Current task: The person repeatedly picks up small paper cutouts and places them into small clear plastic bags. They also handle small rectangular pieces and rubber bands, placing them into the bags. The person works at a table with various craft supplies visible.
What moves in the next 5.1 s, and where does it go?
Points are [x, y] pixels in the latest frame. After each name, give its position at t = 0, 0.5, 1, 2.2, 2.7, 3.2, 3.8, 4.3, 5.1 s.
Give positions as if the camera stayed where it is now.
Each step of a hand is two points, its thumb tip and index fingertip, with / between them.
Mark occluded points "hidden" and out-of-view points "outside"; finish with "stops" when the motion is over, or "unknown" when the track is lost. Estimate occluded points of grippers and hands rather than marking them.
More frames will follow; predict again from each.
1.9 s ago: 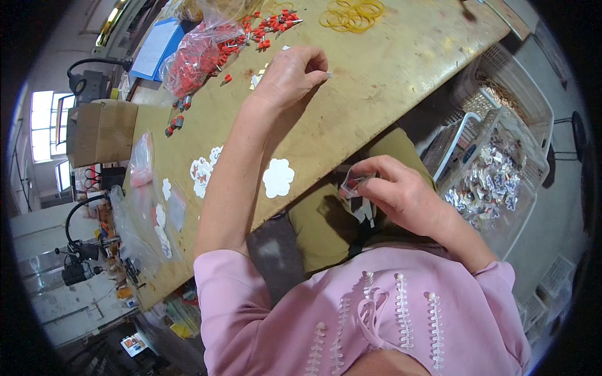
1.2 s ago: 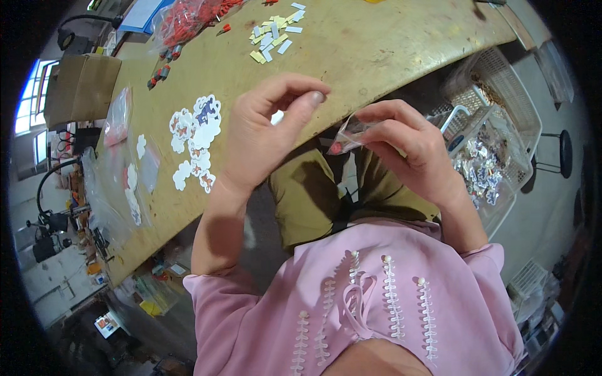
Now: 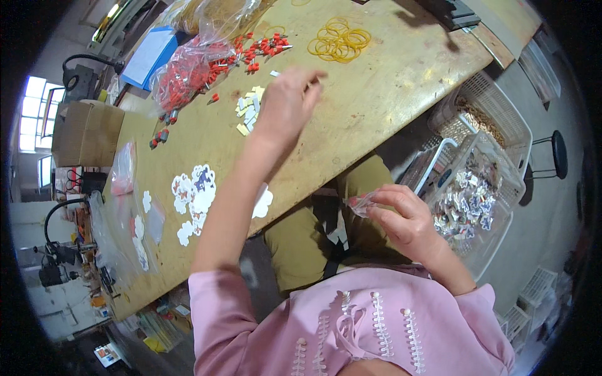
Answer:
small clear plastic bag: [361, 204] [371, 199] [347, 215] [317, 239] [323, 241] [317, 235] [328, 238] [330, 229] hidden
yellow rubber band: hidden [308, 79] [357, 207] hidden hidden hidden hidden [333, 236] hidden
left hand: [316, 86]/[319, 80] [305, 58]/[301, 58] [335, 217]/[342, 212] [308, 239]/[307, 233] [321, 243]/[316, 239] [302, 237]/[299, 233] [309, 244]/[304, 244] [318, 232]/[318, 218] [229, 233]/[229, 230]
right hand: [379, 220]/[371, 208] [385, 207]/[380, 199] [353, 224]/[350, 216] [331, 245]/[326, 239] [334, 244]/[326, 237] [335, 224]/[332, 221] [345, 223]/[343, 222] [356, 247]/[349, 243] [485, 167]/[483, 164]

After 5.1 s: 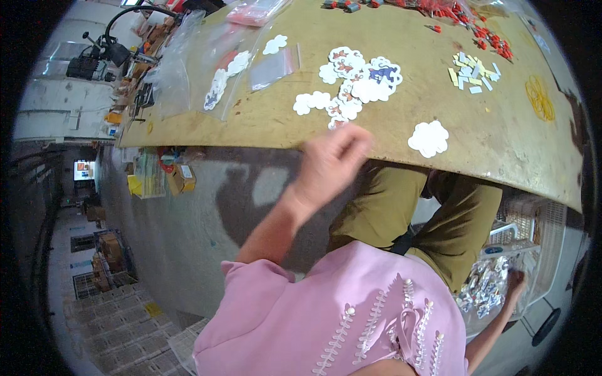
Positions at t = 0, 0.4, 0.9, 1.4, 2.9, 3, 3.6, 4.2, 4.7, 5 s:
small clear plastic bag: hidden [270, 71] [267, 67] [330, 105] [419, 206] [420, 206] [414, 218] [413, 213] [424, 197] [424, 204]
purple cat paper cutout: [429, 138] [429, 138] [429, 138] [429, 138] [429, 138] [429, 138] [429, 138] [420, 147] [410, 133] [426, 197]
left hand: [356, 141]/[357, 139] [268, 71]/[256, 74] [263, 70]/[259, 76] [315, 115]/[311, 118] [402, 204]/[407, 205] [402, 210]/[407, 210] [405, 198]/[418, 179] [406, 160]/[409, 145] [392, 142]/[393, 135] [404, 194]/[412, 188]
right hand: [518, 269]/[518, 265] [513, 251]/[513, 252] [504, 203]/[501, 195] [468, 209]/[469, 205] [412, 211]/[416, 227] [417, 208]/[419, 224] [432, 239]/[427, 227] [429, 234]/[426, 223] [438, 218]/[437, 208] [428, 219]/[424, 207]

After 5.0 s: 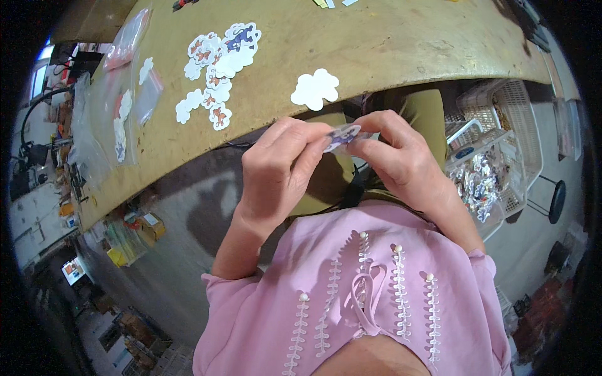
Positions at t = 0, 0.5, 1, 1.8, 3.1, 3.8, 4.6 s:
small clear plastic bag: [353, 144] [338, 178] [339, 174] [344, 172] [339, 156] [325, 150] [339, 158]
purple cat paper cutout: [341, 137] [338, 171] [337, 161] [341, 173] [334, 162] hidden hidden
orange mouse paper cutout: [219, 118] [219, 118] [219, 118] [219, 118] [230, 124] [300, 130] [300, 130]
orange mouse paper cutout: hidden hidden hidden hidden [225, 115] [263, 136] [321, 171]
left hand: [321, 144]/[326, 133] [327, 176]/[328, 168] [332, 172]/[331, 158] [331, 170]/[331, 162] [230, 140]/[223, 129] [300, 183]/[322, 167] [307, 173]/[307, 166]
right hand: [365, 158]/[352, 147] [357, 186]/[338, 178] [356, 175]/[344, 167] [356, 166]/[350, 159] [364, 159]/[366, 152] [348, 174]/[343, 162] [346, 185]/[343, 171]

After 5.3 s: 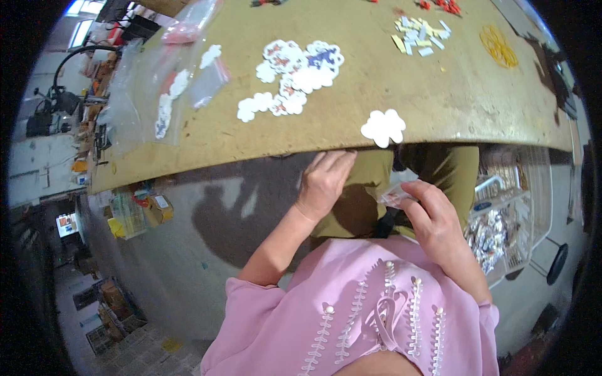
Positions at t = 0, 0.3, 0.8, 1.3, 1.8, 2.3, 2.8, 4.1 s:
small clear plastic bag: [397, 195] [401, 184] [409, 176] [429, 162] [438, 167] [445, 169] [438, 170] [451, 171]
small red pointed piece: hidden outside outside outside [422, 55] [471, 157] [441, 175] hidden
small red and gray piece: hidden outside outside [486, 153] hidden hidden hidden hidden
left hand: [350, 167]/[354, 154] [310, 107]/[312, 97] [286, 5]/outside [425, 159]/[438, 148] [364, 0]/outside [453, 162]/[460, 151] [379, 44]/[384, 39] [473, 64]/[474, 59]
right hand: [408, 212]/[405, 202] [413, 204]/[410, 194] [419, 201]/[419, 189] [430, 183]/[433, 167] [447, 192]/[447, 179] [448, 185]/[451, 173] [447, 189]/[449, 180] [452, 198]/[459, 187]

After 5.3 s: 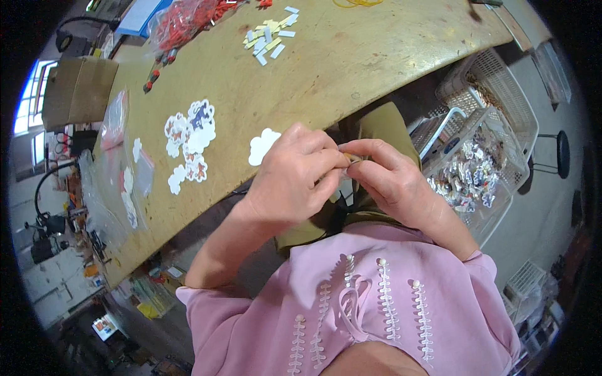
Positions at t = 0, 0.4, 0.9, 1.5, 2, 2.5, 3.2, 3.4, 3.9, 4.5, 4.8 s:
small clear plastic bag: [348, 167] [326, 191] [324, 185] [326, 185] [327, 187] [348, 189] hidden hidden hidden hidden hidden
small clear plastic bag: hidden hidden hidden hidden hidden hidden [154, 163] [133, 167] [295, 217] [312, 192] [318, 190]
purple cat paper cutout: hidden hidden hidden [326, 191] [337, 189] [347, 188] hidden hidden hidden hidden hidden
yellow rubber band: [351, 157] [327, 187] hidden hidden hidden hidden hidden hidden hidden hidden hidden
left hand: [337, 173]/[339, 164] [318, 211]/[315, 191] [317, 206]/[310, 169] [308, 184]/[313, 181] [332, 183]/[325, 180] [326, 201]/[319, 202] [148, 168]/[148, 168] [137, 175]/[137, 175] [279, 224]/[272, 222] [298, 202]/[293, 206] [309, 215]/[304, 214]
right hand: [358, 179]/[352, 168] [340, 199]/[337, 190] [343, 188]/[337, 182] [344, 167]/[340, 161] [343, 177]/[341, 174] [381, 165]/[376, 164] [462, 126]/[461, 124] [399, 129]/[394, 124] [299, 215]/[299, 222] [304, 205]/[322, 210] [322, 187]/[330, 196]

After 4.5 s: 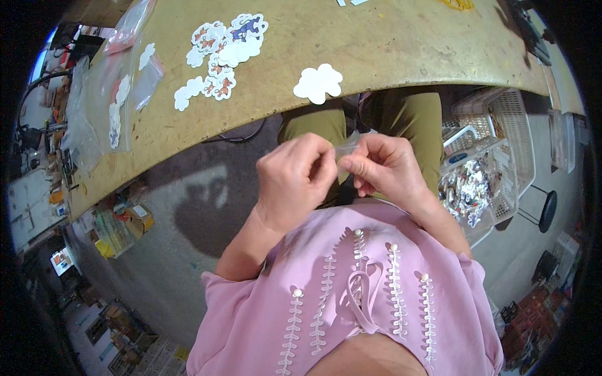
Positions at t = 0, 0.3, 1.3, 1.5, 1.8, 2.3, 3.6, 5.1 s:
small clear plastic bag: [349, 148] [352, 148] [363, 139] [357, 138] [349, 169] [358, 192] [351, 162] [341, 154]
purple cat paper cutout: [318, 84] [318, 84] [314, 86] [338, 112] [340, 135] [349, 146] [337, 140] hidden
left hand: [329, 154]/[324, 156] [334, 172]/[333, 168] [297, 94]/[298, 89] [313, 120]/[314, 112] [322, 143]/[326, 135] [347, 180]/[341, 157] [316, 143]/[309, 137] [321, 167]/[324, 160]
right hand: [337, 159]/[351, 170] [357, 147]/[360, 159] [382, 166]/[375, 154] [372, 159]/[370, 148] [354, 162]/[360, 153] [351, 159]/[355, 162] [365, 169]/[351, 158] [355, 168]/[351, 160]

